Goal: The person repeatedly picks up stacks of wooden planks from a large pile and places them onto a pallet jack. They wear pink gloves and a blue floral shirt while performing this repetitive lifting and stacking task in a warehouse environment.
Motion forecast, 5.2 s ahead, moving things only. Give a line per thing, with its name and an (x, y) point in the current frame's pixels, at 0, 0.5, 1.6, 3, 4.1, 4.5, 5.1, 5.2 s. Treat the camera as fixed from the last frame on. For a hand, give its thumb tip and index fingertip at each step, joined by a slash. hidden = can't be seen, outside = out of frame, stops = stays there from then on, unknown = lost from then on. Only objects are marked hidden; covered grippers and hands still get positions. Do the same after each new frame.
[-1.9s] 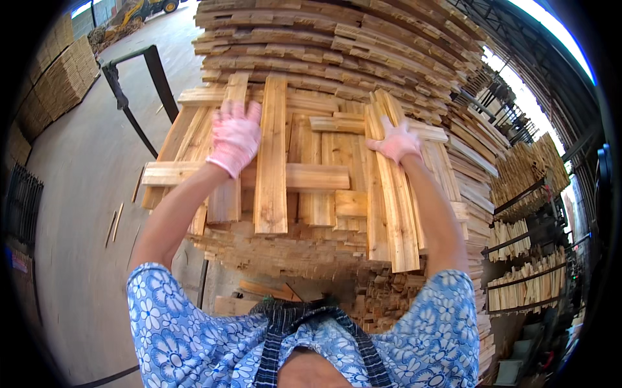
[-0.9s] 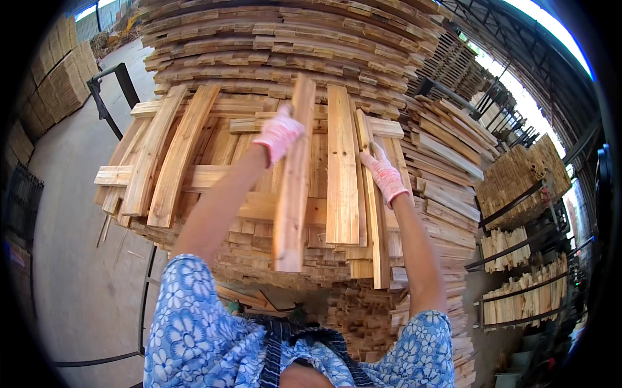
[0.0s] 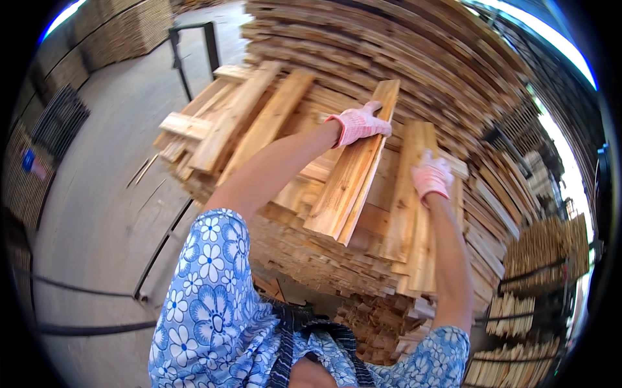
golden wooden plank: (267, 124) (267, 124) (236, 132) (232, 117) stops
pale wooden plank: (233, 114) (233, 114) (212, 120) (212, 109) stops
reddish wooden plank: (355, 163) (189, 94) (199, 110) (189, 105) (258, 107) stops
yellowish wooden planks: (408, 194) (404, 184) (404, 182) (276, 138) (268, 125) stops
left hand: (387, 135)/(373, 107) (215, 81)/(225, 57) (220, 79)/(215, 85) (202, 89)/(193, 87) (358, 285)/(372, 272) (442, 281)/(438, 272) (445, 269)/(434, 252) (447, 272)/(437, 255)
right hand: (416, 167)/(429, 154) (396, 153)/(413, 136) (253, 94)/(279, 85) (279, 109)/(305, 100) (464, 310)/(470, 308) (445, 305)/(445, 307) (450, 299)/(439, 302) (452, 301)/(439, 304)

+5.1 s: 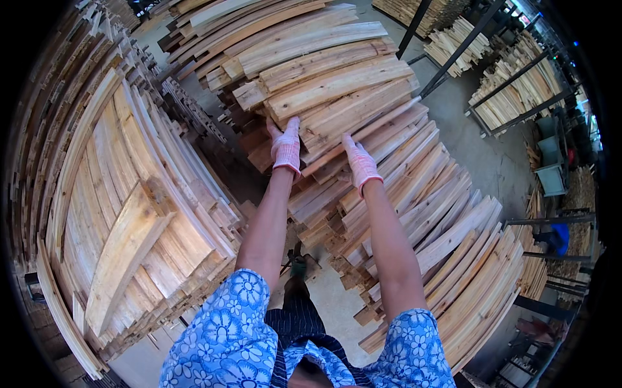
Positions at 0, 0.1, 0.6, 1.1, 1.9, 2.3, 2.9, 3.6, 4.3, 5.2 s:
thick bundle of knotty planks: (355, 118) (357, 118) (380, 123) (382, 131) (352, 225) (347, 314) (336, 326) (134, 349) (81, 264) (82, 260)
left hand: (297, 120)/(269, 119) (299, 122)/(271, 121) (339, 143)/(319, 135) (369, 141)/(336, 123) (347, 240)/(328, 215) (362, 288)/(336, 237) (351, 300)/(363, 302) (182, 367)/(169, 235) (79, 232)/(76, 221) (76, 232)/(65, 220)
right hand: (348, 135)/(350, 143) (354, 134)/(351, 145) (391, 157)/(393, 158) (384, 155)/(390, 151) (381, 232)/(373, 224) (392, 292)/(378, 272) (377, 307)/(396, 292) (206, 361)/(215, 252) (101, 190)/(102, 154) (112, 197)/(101, 166)

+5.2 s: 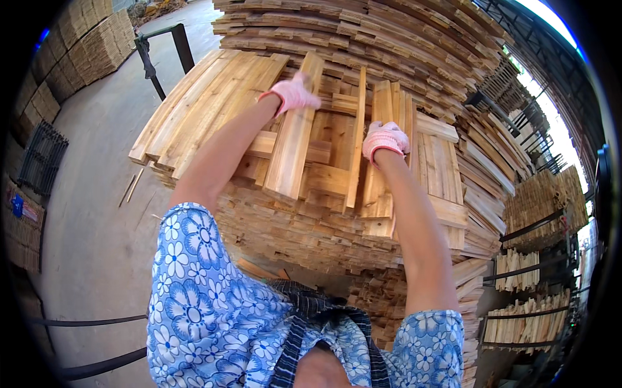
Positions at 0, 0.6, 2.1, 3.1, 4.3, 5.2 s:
reddish wooden plank: (167, 102) (167, 102) (175, 107) (176, 104) (143, 98) (143, 98)
thick bundle of knotty planks: (345, 141) (312, 139) (341, 146) (315, 133) (290, 125) (290, 125)
pair of broad planks: hidden hidden hidden hidden (473, 265) (455, 258)
pair of narrow planks: hidden hidden hidden hidden (458, 294) (462, 281)
left hand: (319, 109)/(305, 84) (283, 118)/(281, 99) (172, 101)/(166, 103) (171, 102)/(165, 107) (323, 241)/(345, 226) (438, 260)/(435, 249)
right hand: (372, 147)/(383, 124) (374, 125)/(383, 105) (402, 137)/(421, 123) (323, 111)/(339, 102) (424, 174)/(439, 163) (440, 283)/(448, 291)

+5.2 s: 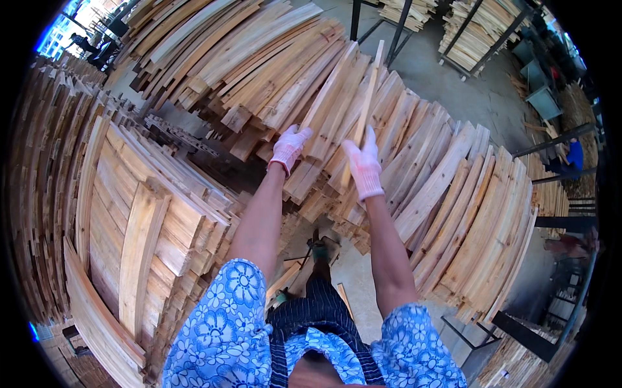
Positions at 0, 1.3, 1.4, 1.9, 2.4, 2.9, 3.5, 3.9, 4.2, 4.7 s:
pair of broad planks: (326, 102) (115, 214) (68, 288) outside (137, 375) outside outside (159, 387) outside outside
pair of narrow planks: (363, 112) (143, 149) (44, 227) (89, 345) (90, 329) (66, 308) (69, 300) (73, 306) (71, 305) (67, 293)
left hand: (316, 129)/(305, 121) (213, 335)/(192, 268) (155, 373)/(137, 312) outside (114, 360)/(104, 358) outside outside/(152, 382) (151, 385)/(153, 377) outside outside
right hand: (347, 144)/(370, 130) (238, 295)/(244, 196) (178, 322)/(143, 229) (111, 306)/(86, 286) (100, 308)/(82, 295) (72, 290)/(62, 288) (77, 287)/(67, 283) (80, 291)/(69, 289) (76, 290)/(66, 291) (112, 374)/(105, 368)

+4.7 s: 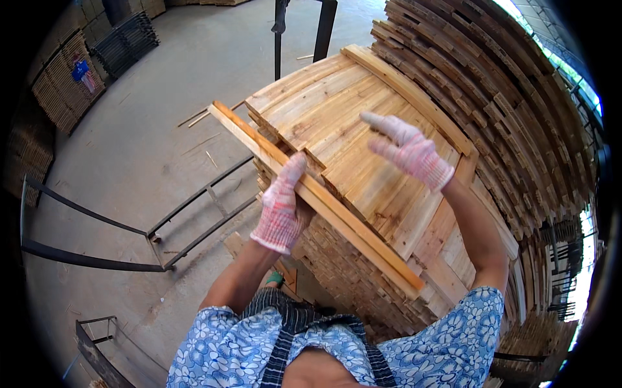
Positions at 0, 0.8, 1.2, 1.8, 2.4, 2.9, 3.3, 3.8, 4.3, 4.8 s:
pair of broad planks: (311, 194) (349, 144) (374, 156) stops
bunch of pale planks: hidden hidden (477, 380) (436, 381) (440, 371) (447, 360) (466, 358) (450, 362) (442, 370) (420, 369)
bunch of brown planks: hidden hidden hidden (477, 360) (477, 360) (479, 358) (476, 350) (474, 363) (465, 367) (442, 357)
left hand: (303, 157)/(304, 158) (351, 167)/(367, 132) (362, 267)/(398, 252) (420, 375)/(422, 370) (461, 332)/(472, 315) (456, 339)/(464, 322) (454, 329)/(458, 325) (452, 357)/(454, 342) (439, 365)/(437, 348) (407, 357)/(400, 344)
right hand: (375, 145)/(367, 117) (381, 199)/(380, 163) (493, 270)/(515, 255) (404, 344)/(402, 352) (427, 362)/(420, 359) (443, 350)/(434, 354) (451, 351)/(446, 354) (444, 363)/(445, 351) (436, 372)/(429, 363) (413, 374)/(407, 370)

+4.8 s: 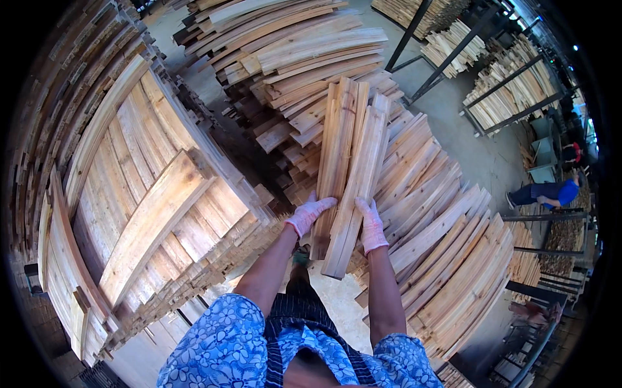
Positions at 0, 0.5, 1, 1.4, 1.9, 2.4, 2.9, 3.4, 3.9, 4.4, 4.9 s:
bunch of pale planks: (360, 184) (372, 237) (321, 235) (99, 224) (106, 230) (147, 167) (145, 162) (119, 240) (89, 265) (86, 267) (90, 248)
bunch of brown planks: (335, 160) (330, 234) (135, 298) (62, 330) (73, 316) (70, 307) (55, 327) (62, 321) (84, 329) (81, 234) (111, 200)
left hand: (333, 200)/(322, 194) (350, 266)/(332, 244) (255, 292)/(212, 217) (99, 237)/(88, 233) (99, 232)/(95, 227) (106, 226)/(83, 211) (67, 273)/(51, 259) (71, 281)/(62, 276) (98, 283)/(92, 266) (205, 342)/(175, 336) (179, 294)/(151, 287)
right hand: (362, 199)/(362, 195) (388, 235)/(366, 225) (357, 216)/(308, 152) (104, 180)/(103, 122) (114, 187)/(97, 141) (172, 115)/(166, 68) (144, 92)/(150, 70) (99, 163)/(103, 140) (79, 211)/(83, 171) (95, 148)/(97, 102) (98, 141)/(108, 111)

